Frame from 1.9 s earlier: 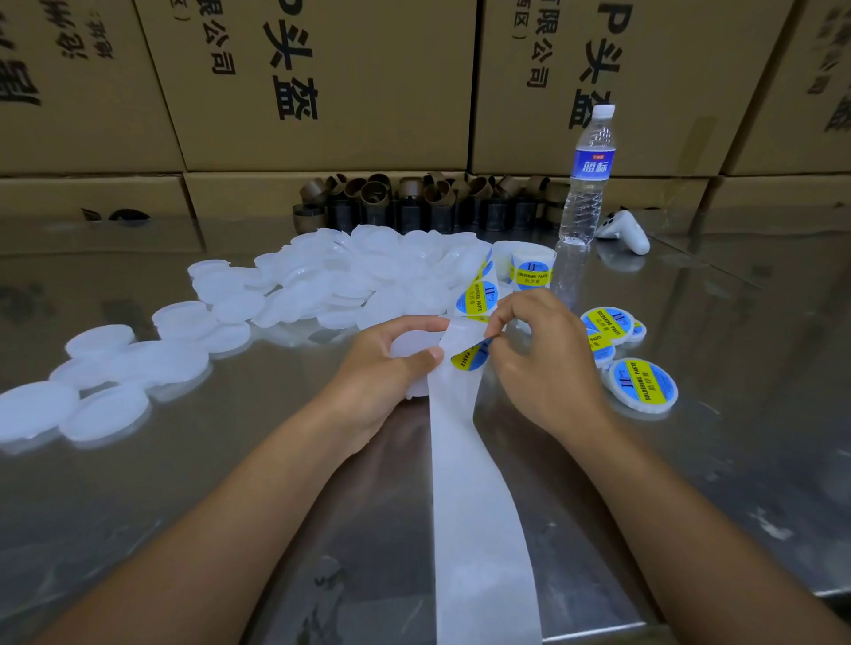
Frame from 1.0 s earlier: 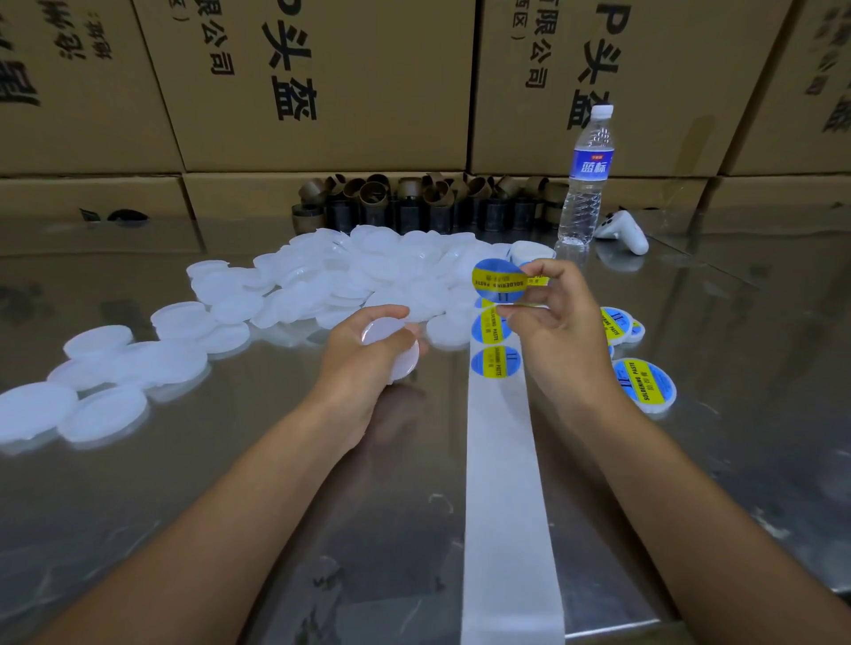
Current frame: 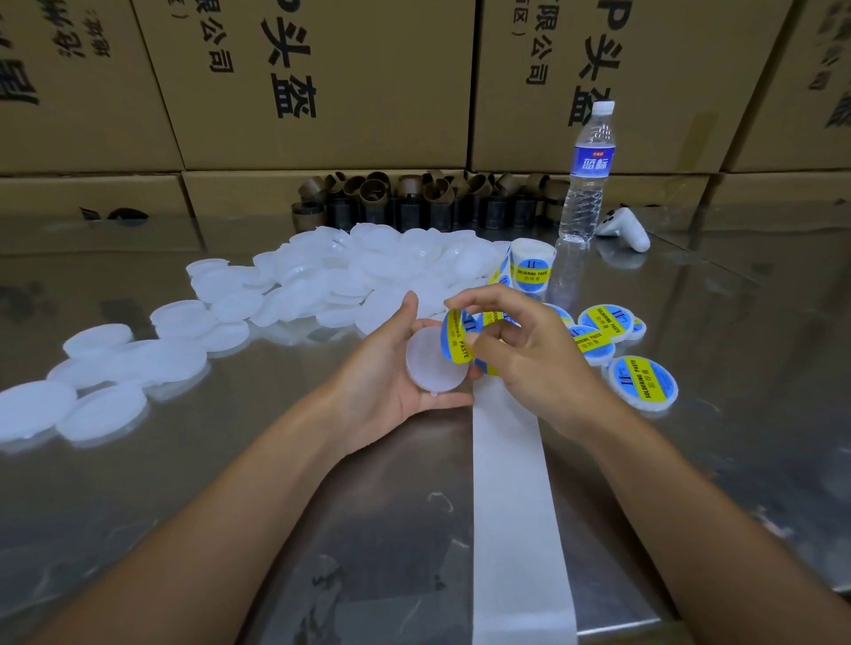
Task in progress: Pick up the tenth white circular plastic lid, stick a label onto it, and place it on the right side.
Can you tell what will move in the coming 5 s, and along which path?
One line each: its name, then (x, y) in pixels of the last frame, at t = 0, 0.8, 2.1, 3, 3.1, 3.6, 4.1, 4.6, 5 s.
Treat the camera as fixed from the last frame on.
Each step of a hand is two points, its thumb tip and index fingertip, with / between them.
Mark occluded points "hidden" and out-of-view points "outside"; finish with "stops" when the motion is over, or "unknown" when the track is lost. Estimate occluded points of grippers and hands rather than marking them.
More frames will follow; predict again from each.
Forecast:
white round plastic lid: (436, 358) (441, 367) (441, 368) (453, 366) (455, 366) (454, 367) (451, 364) (436, 342) (446, 333)
round blue and yellow label: (463, 334) (451, 362) (444, 367) (456, 366) (457, 366) (455, 366) (451, 364) (436, 342) (446, 333)
left hand: (416, 295)/(462, 332) (421, 297)/(488, 334) (412, 292)/(478, 342) (439, 394)/(495, 348) (449, 400)/(493, 350) (455, 390)/(494, 352) (459, 362)/(485, 339) (434, 313)/(462, 308) (433, 313)/(455, 320)
right hand: (469, 337)/(445, 308) (440, 350)/(413, 342) (448, 364)/(409, 362) (448, 356)/(417, 350) (449, 356)/(416, 352) (438, 354)/(416, 318) (447, 337)/(458, 298) (455, 312)/(460, 318) (459, 317)/(453, 333)

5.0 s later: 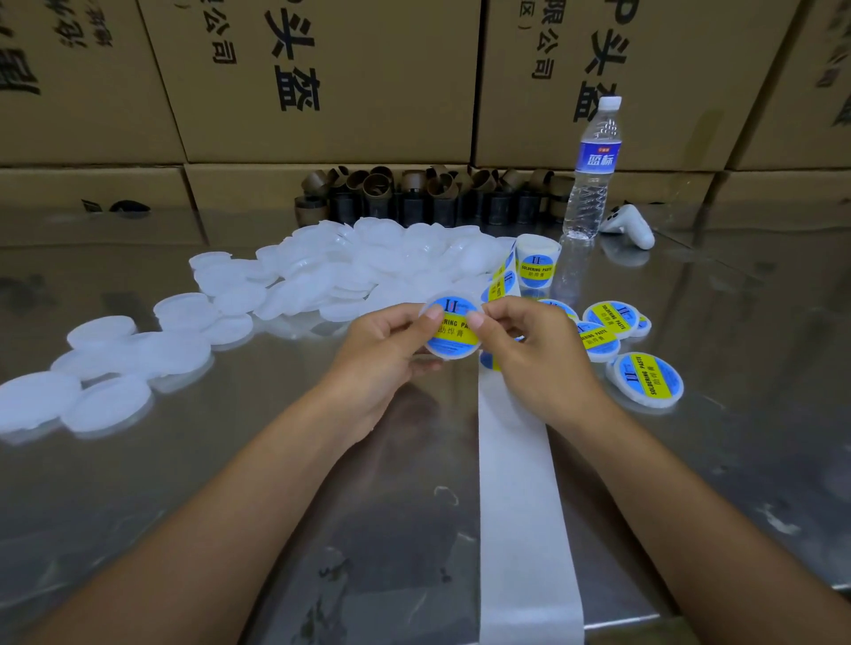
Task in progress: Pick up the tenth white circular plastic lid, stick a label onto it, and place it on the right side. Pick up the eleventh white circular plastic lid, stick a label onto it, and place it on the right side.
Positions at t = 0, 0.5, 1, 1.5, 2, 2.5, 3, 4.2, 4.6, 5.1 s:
white round plastic lid: (452, 327) (462, 310) (457, 312) (513, 275) (594, 326) hidden hidden (600, 330) stops
white round plastic lid: hidden hidden hidden (455, 321) (455, 321) (455, 321) (445, 329) (459, 329) (449, 335) (431, 328)
round blue and yellow label: (452, 327) (462, 310) (457, 312) (513, 275) (594, 325) hidden hidden (601, 329) stops
white lid with blue and yellow label: (648, 378) (648, 378) (648, 378) (648, 378) (668, 380) (694, 381) stops
left hand: (439, 308)/(461, 315) (459, 332)/(460, 314) (446, 319)/(450, 310) (424, 309)/(425, 289) (397, 307)/(403, 288) (437, 320)/(450, 312) (443, 345)/(451, 321) (470, 309)/(450, 281) (462, 303)/(489, 304) (433, 298)/(453, 292)
right hand: (465, 311)/(459, 327) (461, 313)/(473, 300) (466, 312)/(469, 289) (511, 292)/(523, 248) (600, 309)/(631, 301) (581, 310)/(606, 297) (563, 304)/(578, 277) (480, 313)/(470, 304) (470, 313)/(457, 304) (540, 322)/(541, 297)

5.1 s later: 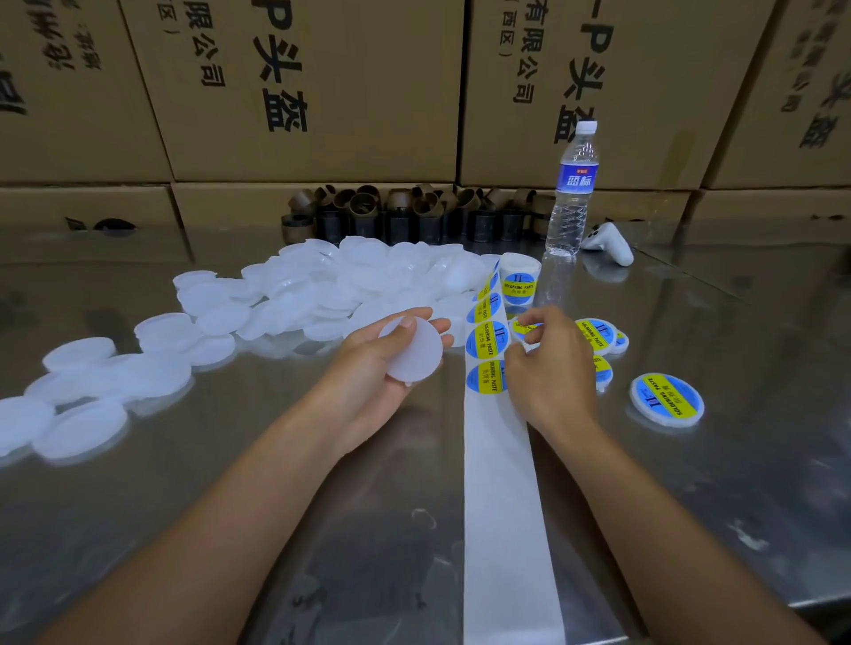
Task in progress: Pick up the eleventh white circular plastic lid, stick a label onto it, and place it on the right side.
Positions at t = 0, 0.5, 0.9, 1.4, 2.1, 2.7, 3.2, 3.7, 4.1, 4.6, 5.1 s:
white round plastic lid: (411, 348) (399, 359) (413, 369) (409, 369) (411, 370) (406, 370) (403, 366) (402, 365) (384, 355) (417, 360) (434, 373)
round blue and yellow label: (488, 376) (478, 348) (460, 348) (456, 351) (457, 357) (447, 371) (447, 368) (471, 355) (468, 315) (477, 333) (441, 363)
round blue and yellow label: (487, 339) (485, 313) (470, 309) (470, 311) (468, 314) (463, 321) (457, 320) (456, 311) hidden hidden hidden
label roll with long white backing strip: (497, 447) (485, 430) (466, 434) (454, 435) (452, 439) (445, 442) (439, 442) (451, 439) (490, 447) stops
left hand: (413, 318)/(433, 313) (420, 326)/(428, 330) (444, 347)/(453, 343) (439, 353)/(443, 340) (442, 355)/(446, 345) (429, 335)/(450, 348) (426, 343)/(435, 340) (424, 337)/(436, 339) (390, 319)/(400, 320) (402, 298)/(439, 330) (413, 306)/(479, 348)
right hand: (519, 341)/(520, 316) (488, 330)/(504, 312) (468, 329)/(489, 323) (457, 340)/(456, 310) (458, 348)/(454, 329) (467, 363)/(458, 355) (473, 352)/(456, 351) (491, 329)/(477, 328) (488, 334)/(477, 293) (490, 334)/(468, 287) (442, 348)/(435, 296)

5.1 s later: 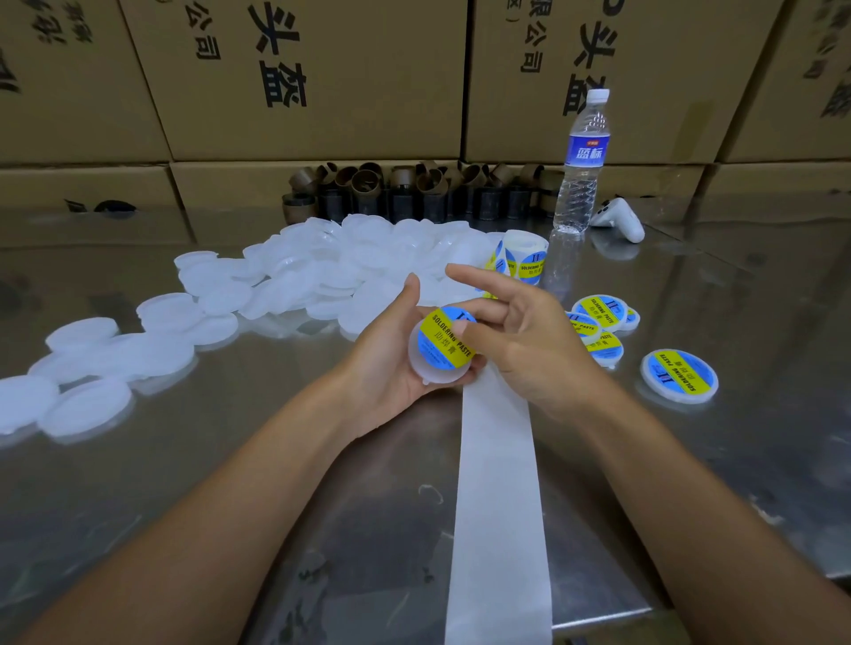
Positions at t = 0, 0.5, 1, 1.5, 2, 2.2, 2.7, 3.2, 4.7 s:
white round plastic lid: (440, 350) (441, 352) (443, 353) (444, 355) (446, 354) (449, 349) (452, 345) (455, 352) (445, 306)
round blue and yellow label: (447, 338) (445, 351) (446, 351) (447, 352) (448, 353) (452, 349) (454, 344) (455, 352) (445, 306)
left hand: (418, 281)/(486, 325) (422, 279)/(470, 325) (423, 279)/(469, 321) (424, 279)/(472, 321) (429, 280)/(496, 317) (449, 309)/(500, 318) (453, 372)/(492, 328) (469, 352)/(501, 338) (447, 311)/(447, 303)
right hand: (448, 324)/(440, 269) (439, 340)/(431, 290) (444, 349)/(426, 296) (444, 349)/(425, 299) (440, 348)/(424, 302) (443, 345)/(428, 303) (461, 333)/(423, 284) (473, 323)/(442, 281) (453, 313)/(466, 292)

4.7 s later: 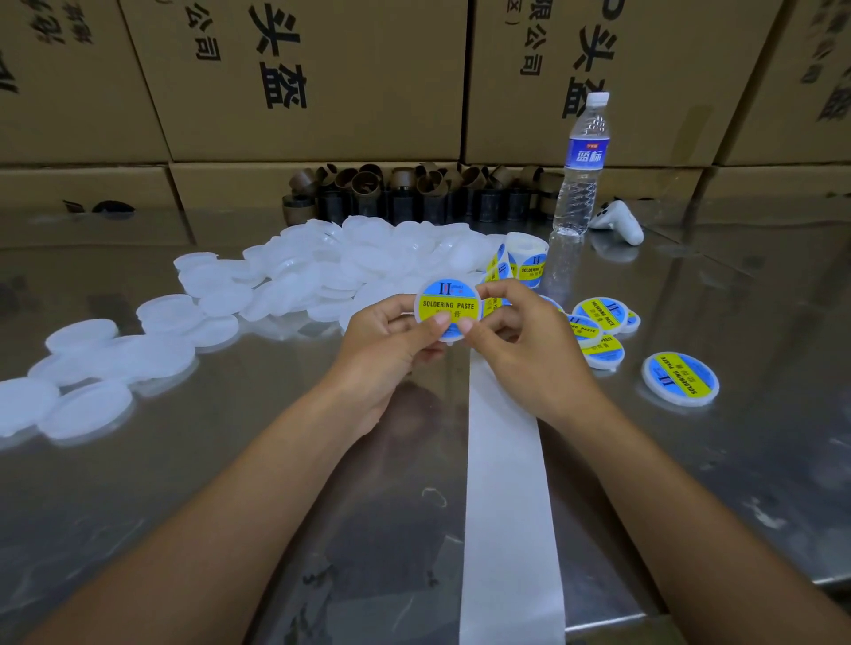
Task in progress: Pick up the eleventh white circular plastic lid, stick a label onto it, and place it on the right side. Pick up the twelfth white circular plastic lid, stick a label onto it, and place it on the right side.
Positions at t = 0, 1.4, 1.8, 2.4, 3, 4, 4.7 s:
white round plastic lid: (448, 309) (579, 314) hidden hidden hidden (573, 318) hidden
white round plastic lid: hidden (357, 316) (364, 320) (379, 329) (447, 308) (445, 314) (424, 317)
round blue and yellow label: (448, 309) (579, 312) hidden hidden hidden (574, 317) hidden
left hand: (449, 314)/(450, 305) (379, 321)/(380, 297) (384, 337)/(367, 301) (388, 323)/(372, 312) (459, 337)/(441, 265) (432, 286)/(452, 289) (427, 289)/(450, 288)
right hand: (455, 316)/(469, 295) (576, 305)/(590, 294) (555, 295)/(558, 275) (549, 296)/(544, 279) (513, 284)/(514, 277) (453, 304)/(447, 312) (507, 288)/(507, 289)

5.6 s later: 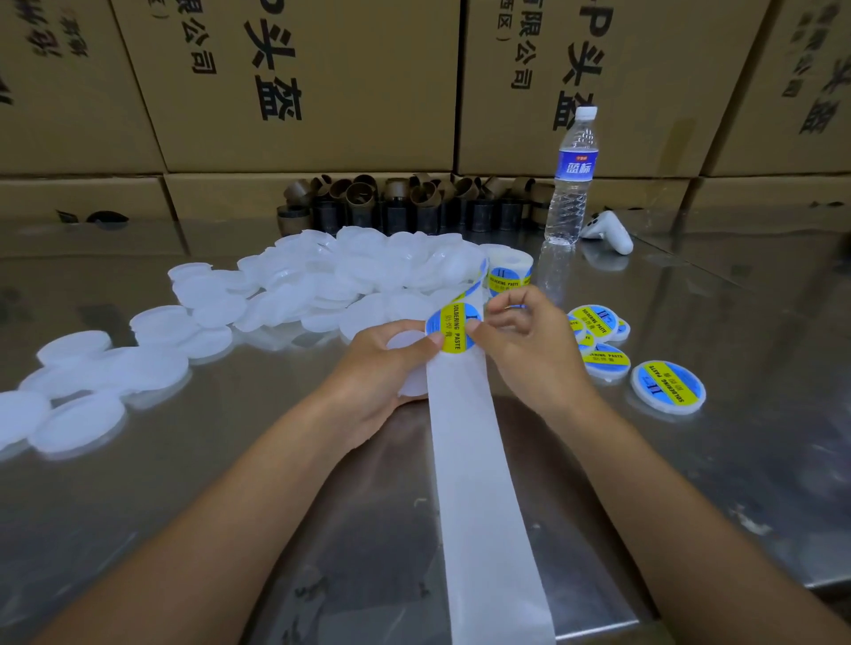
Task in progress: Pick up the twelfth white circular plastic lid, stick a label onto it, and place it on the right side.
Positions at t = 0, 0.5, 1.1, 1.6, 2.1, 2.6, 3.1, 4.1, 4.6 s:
white round plastic lid: (410, 362) (411, 361) (411, 360) (410, 365) (401, 356) (385, 341) (426, 355) (435, 363) (438, 364)
round blue and yellow label: (453, 327) (459, 339) (457, 338) (450, 354) (450, 339) (490, 258) (444, 330) (440, 363) (441, 365)
label roll with long white backing strip: (464, 423) (456, 426) (457, 428) (459, 429) (442, 425) (490, 434) stops
left hand: (440, 337)/(449, 336) (444, 345)/(455, 330) (444, 343)/(456, 326) (434, 322)/(453, 330) (429, 321)/(444, 329) (377, 293)/(390, 305) (393, 286)/(466, 320) (404, 283)/(468, 339) (406, 282)/(467, 342)
right hand: (464, 322)/(486, 311) (460, 330)/(457, 302) (461, 332)/(454, 311) (467, 348)/(462, 341) (458, 300)/(472, 349) (486, 295)/(501, 260) (454, 318)/(440, 303) (431, 349)/(418, 338) (432, 352)/(412, 344)

